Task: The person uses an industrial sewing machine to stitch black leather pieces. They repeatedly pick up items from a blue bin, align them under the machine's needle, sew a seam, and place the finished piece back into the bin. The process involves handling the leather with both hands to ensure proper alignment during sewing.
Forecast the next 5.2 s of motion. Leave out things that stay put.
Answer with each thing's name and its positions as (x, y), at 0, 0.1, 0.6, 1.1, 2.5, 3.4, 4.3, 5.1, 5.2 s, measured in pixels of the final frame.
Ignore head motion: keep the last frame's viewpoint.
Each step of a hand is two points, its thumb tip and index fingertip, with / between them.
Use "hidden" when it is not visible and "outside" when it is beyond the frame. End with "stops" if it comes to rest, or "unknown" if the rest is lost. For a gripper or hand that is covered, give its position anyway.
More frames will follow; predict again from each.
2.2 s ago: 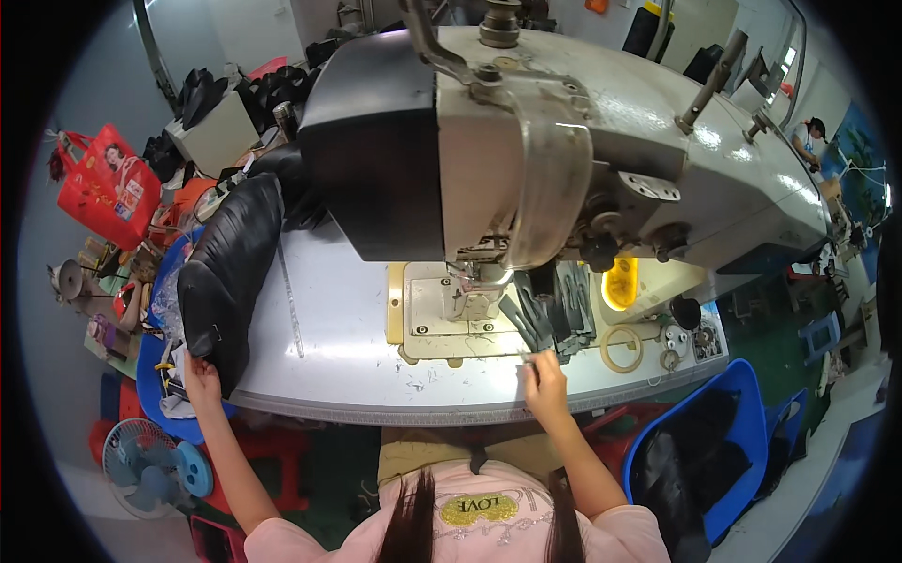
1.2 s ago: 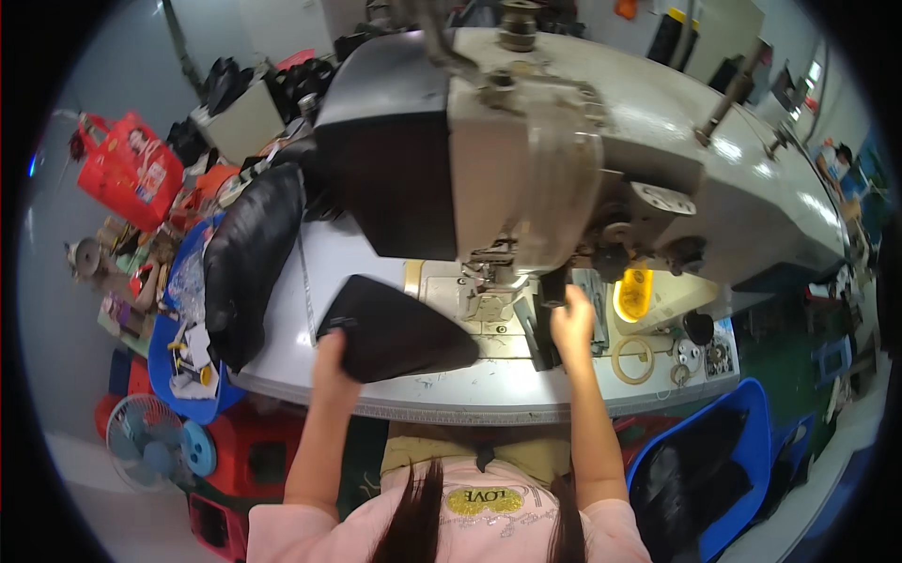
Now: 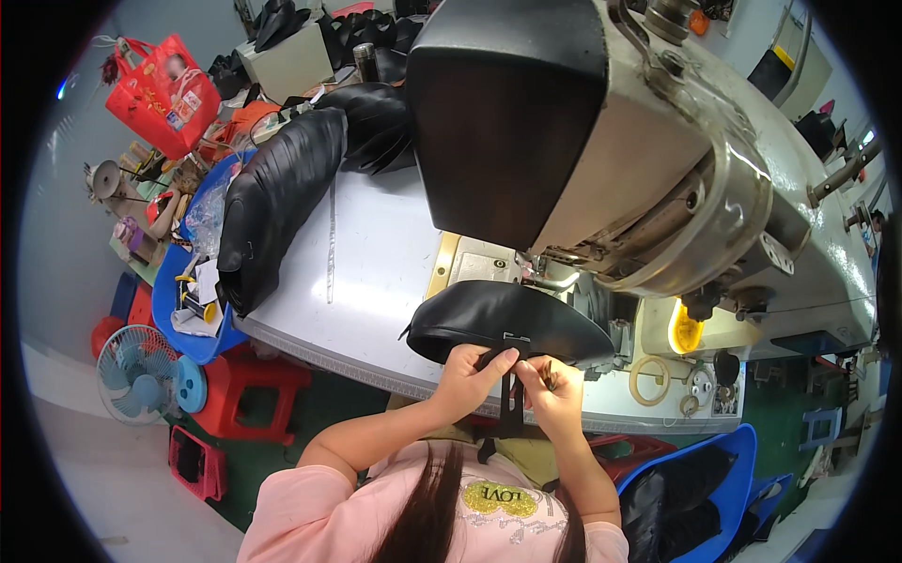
black leather shoe upper: (507, 318) (508, 316) (495, 315) (525, 328) (514, 315) (519, 315) (512, 328) (525, 320) (539, 321)
black slotted leather strap: (513, 386) (505, 387) (466, 377) (463, 350) (461, 258) (468, 262) (465, 280) (466, 273) (466, 305)
small thread snips: (547, 377) (544, 383) (571, 327) (586, 322) hidden hidden hidden hidden hidden
left hand: (514, 354)/(507, 374) (512, 353)/(499, 376) (500, 354)/(500, 348) (511, 317)/(511, 312) (532, 253)/(542, 229) (535, 255)/(547, 231) (525, 271)/(539, 245) (524, 238)/(533, 215) (510, 268)/(519, 244)
right hand: (518, 367)/(519, 376) (523, 370)/(524, 375) (523, 355)/(533, 330) (548, 318)/(548, 314) (793, 376)/(791, 369) (836, 359)/(837, 352) (830, 365)/(838, 355) (754, 378)/(754, 368) (636, 362)/(649, 334)

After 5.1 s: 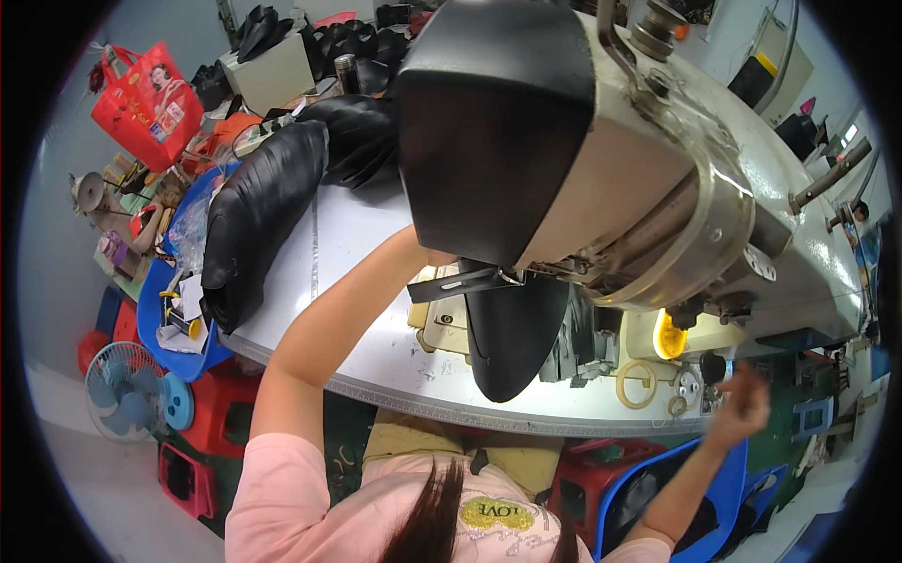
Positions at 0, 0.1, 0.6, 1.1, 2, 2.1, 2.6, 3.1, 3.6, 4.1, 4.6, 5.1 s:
black leather shoe upper: (513, 331) (526, 332) (434, 344) (461, 341) (437, 321) (440, 323) (463, 331) (489, 338) (489, 340) (489, 339) (508, 330) (518, 334)
black slotted leather strap: (454, 286) (454, 317) (382, 289) (443, 391) (431, 378) (434, 378) (445, 385) (464, 375) (482, 376) (480, 376) (500, 305) (495, 285)
small thread snips: hidden hidden (479, 393) (572, 381) (508, 393) (508, 390) (530, 376) hidden hidden hidden hidden hidden
left hand: (511, 251)/(519, 228) (497, 280)/(505, 256) (441, 390)/(448, 372) (411, 347)/(424, 322) (405, 365)/(424, 349) (405, 365)/(427, 351) (416, 368)/(445, 358) (442, 433)/(450, 420) (462, 399)/(479, 386) (461, 400)/(475, 386) (483, 328)/(495, 319) (492, 294)/(510, 289)
right hand: (742, 380)/(741, 371) (624, 370)/(636, 342) (476, 402)/(485, 391) (540, 378)/(553, 359) (480, 386)/(481, 392) (479, 383)/(481, 393) (487, 395)/(500, 346) (494, 383)/(497, 356) (498, 381)/(498, 361) (494, 390)/(501, 349) (526, 322)/(523, 305) (550, 323)/(566, 325)

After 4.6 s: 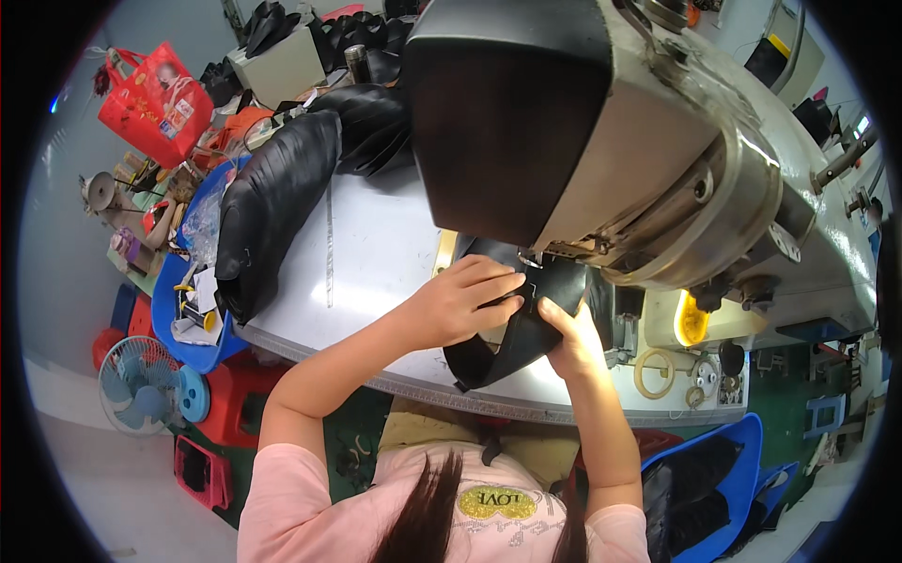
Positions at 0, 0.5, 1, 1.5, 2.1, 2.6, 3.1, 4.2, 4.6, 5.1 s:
black leather shoe upper: (524, 317) (535, 321) (536, 318) (532, 308) (535, 309) (539, 312) (537, 311) (536, 315) (537, 308) (419, 346)
black slotted leather strap: (516, 291) (510, 271) (509, 270) hidden hidden hidden hidden hidden hidden (318, 292)
small thread snips: hidden hidden hidden hidden hidden hidden (724, 395) hidden hidden (488, 343)
left hand: (499, 315)/(511, 306) (507, 280)/(526, 274) (510, 280)/(523, 274) (507, 261)/(513, 260) (511, 258)/(514, 260) (510, 260)/(520, 259) (507, 262)/(518, 261) (508, 274)/(526, 272) (510, 269)/(521, 267) (417, 328)/(419, 309)
right hand: (543, 308)/(539, 291) (567, 309)/(582, 311) (565, 304)/(588, 322) (684, 340)/(688, 341) (823, 336)/(826, 332) (847, 348)/(852, 344) (731, 375)/(727, 359) (864, 331)/(862, 333) (834, 370)/(834, 363) (491, 351)/(505, 334)

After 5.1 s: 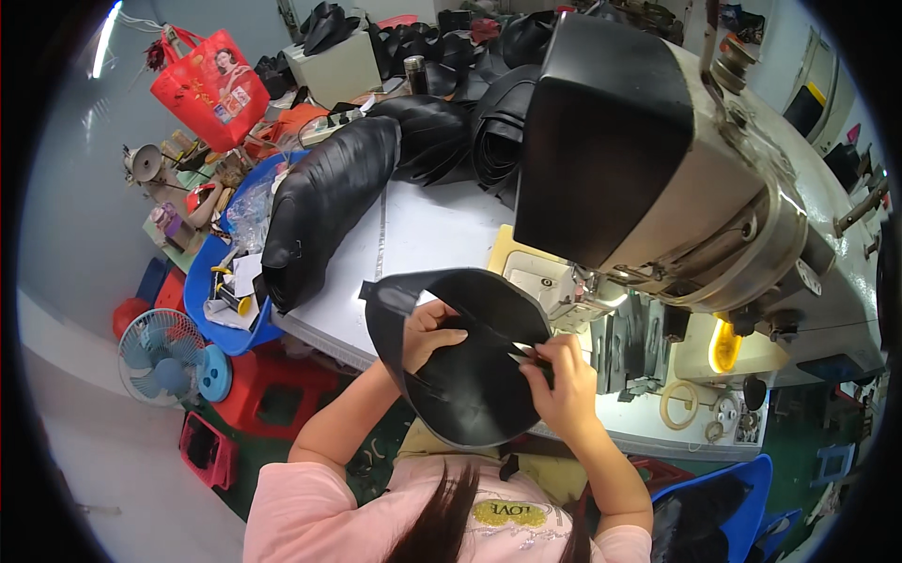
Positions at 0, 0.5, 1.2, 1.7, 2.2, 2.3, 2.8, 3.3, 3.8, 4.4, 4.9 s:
black leather shoe upper: (462, 355) (443, 293) (444, 243) stops
black slotted leather strap: (369, 291) (407, 271) hidden hidden hidden hidden hidden hidden hidden hidden hidden
black leather shoe upper: (293, 267) (293, 267) (291, 251) (263, 258) (481, 326) (512, 332) (528, 348) (513, 342) (534, 345) (532, 329) (558, 362)
black slotted leather strap: hidden hidden hidden (608, 354) (556, 438) (540, 409) (525, 415) (509, 411) (490, 392) (510, 349) (518, 323)
small thread snips: (530, 358) (575, 355) (601, 388) (607, 397) (618, 412) (594, 401) (584, 381) (579, 382) (602, 346) (597, 346) (628, 338)
left hand: (462, 337)/(466, 319) (419, 275)/(434, 268) (248, 271)/(257, 265) (239, 284)/(243, 278) (460, 338)/(458, 370) (505, 355)/(502, 381) (542, 382)/(542, 374) (535, 381)/(534, 373) (541, 362)/(539, 353) (528, 357)/(528, 344) (570, 302)/(576, 285)
right hand: (531, 365)/(547, 350) (555, 351)/(573, 350) (589, 387)/(605, 387) (620, 390)/(623, 392) (587, 403)/(593, 400) (561, 392)/(569, 389) (556, 369)/(559, 373) (559, 374)/(576, 372) (552, 365)/(563, 334) (543, 358)/(554, 331) (596, 330)/(598, 324)

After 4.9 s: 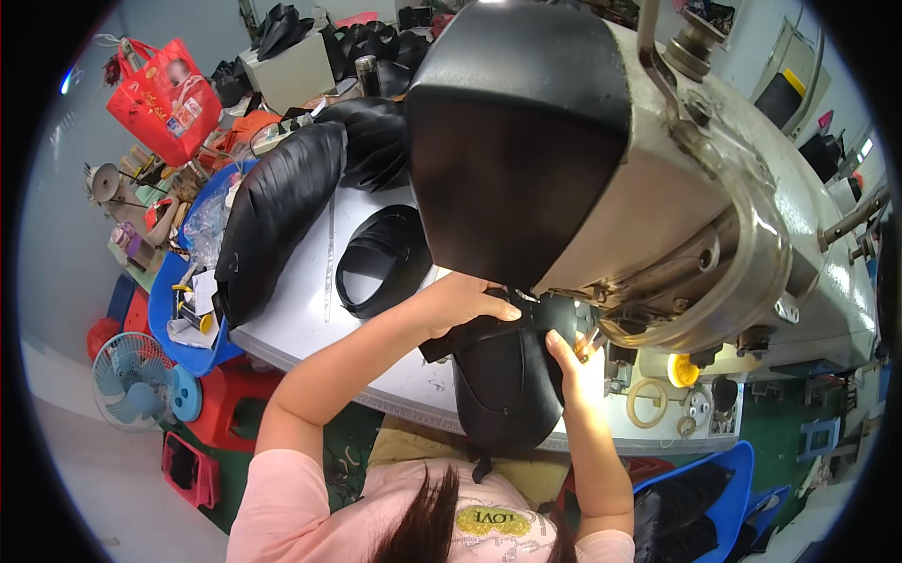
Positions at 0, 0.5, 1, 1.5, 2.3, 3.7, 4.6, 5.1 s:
black leather shoe upper: (510, 373) (497, 363) (491, 361) (504, 347) (509, 348) (508, 359) (524, 359) (453, 369)
black slotted leather strap: (465, 335) (467, 302) (468, 299) (469, 284) (477, 286) (472, 302) (452, 334) (452, 365)
small thread snips: (586, 342) (585, 342) (583, 350) hidden hidden hidden hidden (501, 416)
left hand: (519, 311)/(526, 292) (521, 297)/(536, 251) (522, 285)/(536, 247) (531, 273)/(544, 245) (534, 274)/(544, 251) (526, 296)/(533, 281) (513, 299)/(524, 276) (445, 411)/(438, 396)
right hand: (551, 335)/(554, 328) (549, 328)/(569, 317) (545, 333)/(567, 328) (581, 344)/(575, 356) (822, 380)/(825, 371) (857, 363)/(861, 361) (702, 399)/(701, 388) (488, 427)/(491, 416)

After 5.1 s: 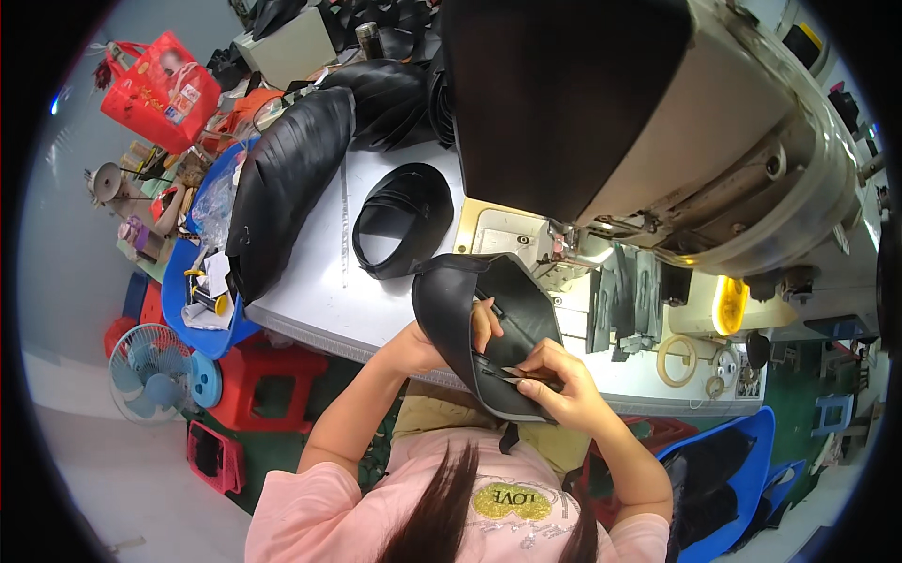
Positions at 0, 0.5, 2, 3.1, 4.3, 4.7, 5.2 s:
black leather shoe upper: (482, 327) (491, 314) (489, 307) (524, 316) (559, 308) (556, 307) (560, 297)
black slotted leather strap: (481, 321) (481, 355) (482, 357) (517, 352) (551, 252) (553, 253) hidden
small thread snips: (533, 376) (622, 366) (559, 366) (583, 341) hidden hidden hidden
left hand: (476, 371)/(468, 355) (455, 324)/(455, 311) (482, 360)/(476, 323) (495, 375)/(515, 364) (537, 270)/(553, 255) (534, 268)/(543, 248) (537, 249)/(545, 243)
right hand: (520, 388)/(523, 376) (581, 375)/(592, 352) (524, 365)/(531, 367) (531, 364)/(533, 331) (596, 305)/(603, 306) (592, 320)/(599, 299) (598, 305)/(602, 294)

